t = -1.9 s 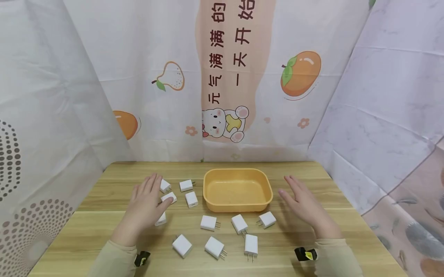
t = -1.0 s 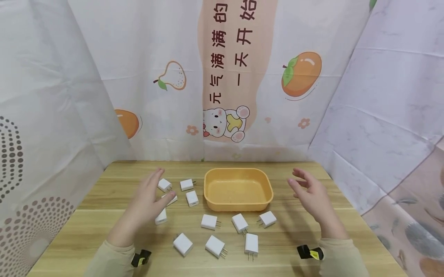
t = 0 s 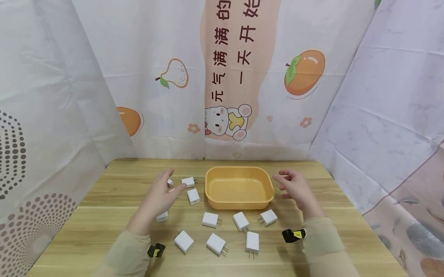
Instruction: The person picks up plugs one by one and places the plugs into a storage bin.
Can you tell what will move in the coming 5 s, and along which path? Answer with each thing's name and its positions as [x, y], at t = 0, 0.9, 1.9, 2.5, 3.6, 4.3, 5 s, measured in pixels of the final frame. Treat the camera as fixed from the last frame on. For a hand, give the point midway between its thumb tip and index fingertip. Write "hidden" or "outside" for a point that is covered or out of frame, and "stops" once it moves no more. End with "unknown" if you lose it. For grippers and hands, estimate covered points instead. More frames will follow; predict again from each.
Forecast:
white charger plug: [162, 215] [162, 215] [162, 215] [162, 215] [162, 214] [162, 210] [158, 204]
left hand: [182, 178] [194, 183] [180, 178] [171, 197] [166, 212] [164, 213] [158, 212]
right hand: [281, 174] [274, 186] stops

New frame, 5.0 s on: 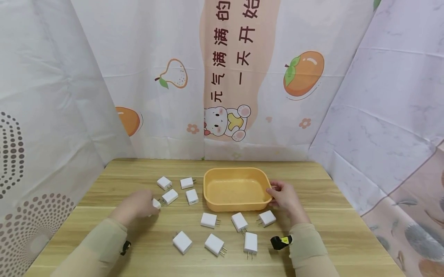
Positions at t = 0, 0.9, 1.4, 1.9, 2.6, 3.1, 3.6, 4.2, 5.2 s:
white charger plug: [156, 204] [158, 181] [162, 177] [175, 176] [203, 173] [212, 174] [216, 175] [220, 179] [223, 196]
left hand: [156, 212] [160, 185] [165, 182] [178, 181] [208, 176] [216, 177] [220, 178] [223, 183] [225, 191]

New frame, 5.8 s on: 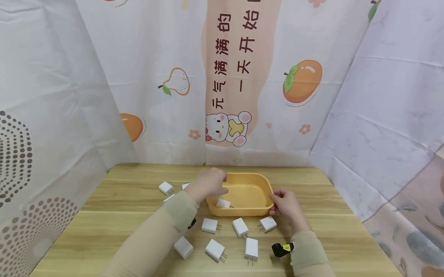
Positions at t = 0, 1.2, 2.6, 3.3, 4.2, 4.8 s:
left hand: [229, 187] [206, 174] [182, 170] [176, 173] [174, 185] [170, 188]

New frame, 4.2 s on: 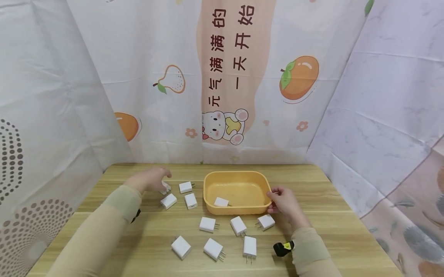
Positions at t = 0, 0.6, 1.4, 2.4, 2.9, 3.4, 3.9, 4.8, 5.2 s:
white charger plug: [165, 188] [166, 188] [165, 189] [165, 186] [168, 179] [160, 179] [157, 175] [165, 171] [176, 174]
left hand: [171, 185] [167, 188] [166, 191] [168, 189] [172, 181] [164, 182] [162, 179] [171, 175] [182, 178]

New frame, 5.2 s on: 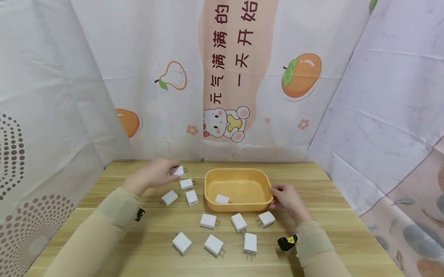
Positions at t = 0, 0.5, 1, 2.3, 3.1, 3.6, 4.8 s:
white charger plug: [178, 171] [194, 171] [204, 172] [223, 181] [223, 187] [224, 191] [223, 197]
left hand: [183, 175] [200, 174] [211, 175] [229, 184] [227, 190] [228, 194] [231, 189]

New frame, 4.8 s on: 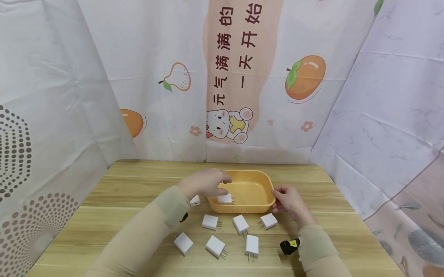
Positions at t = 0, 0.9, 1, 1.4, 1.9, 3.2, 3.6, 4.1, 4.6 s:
left hand: [233, 190] [223, 184] [220, 182] [208, 179] [189, 174] [183, 181] [181, 187] [178, 200] [175, 203]

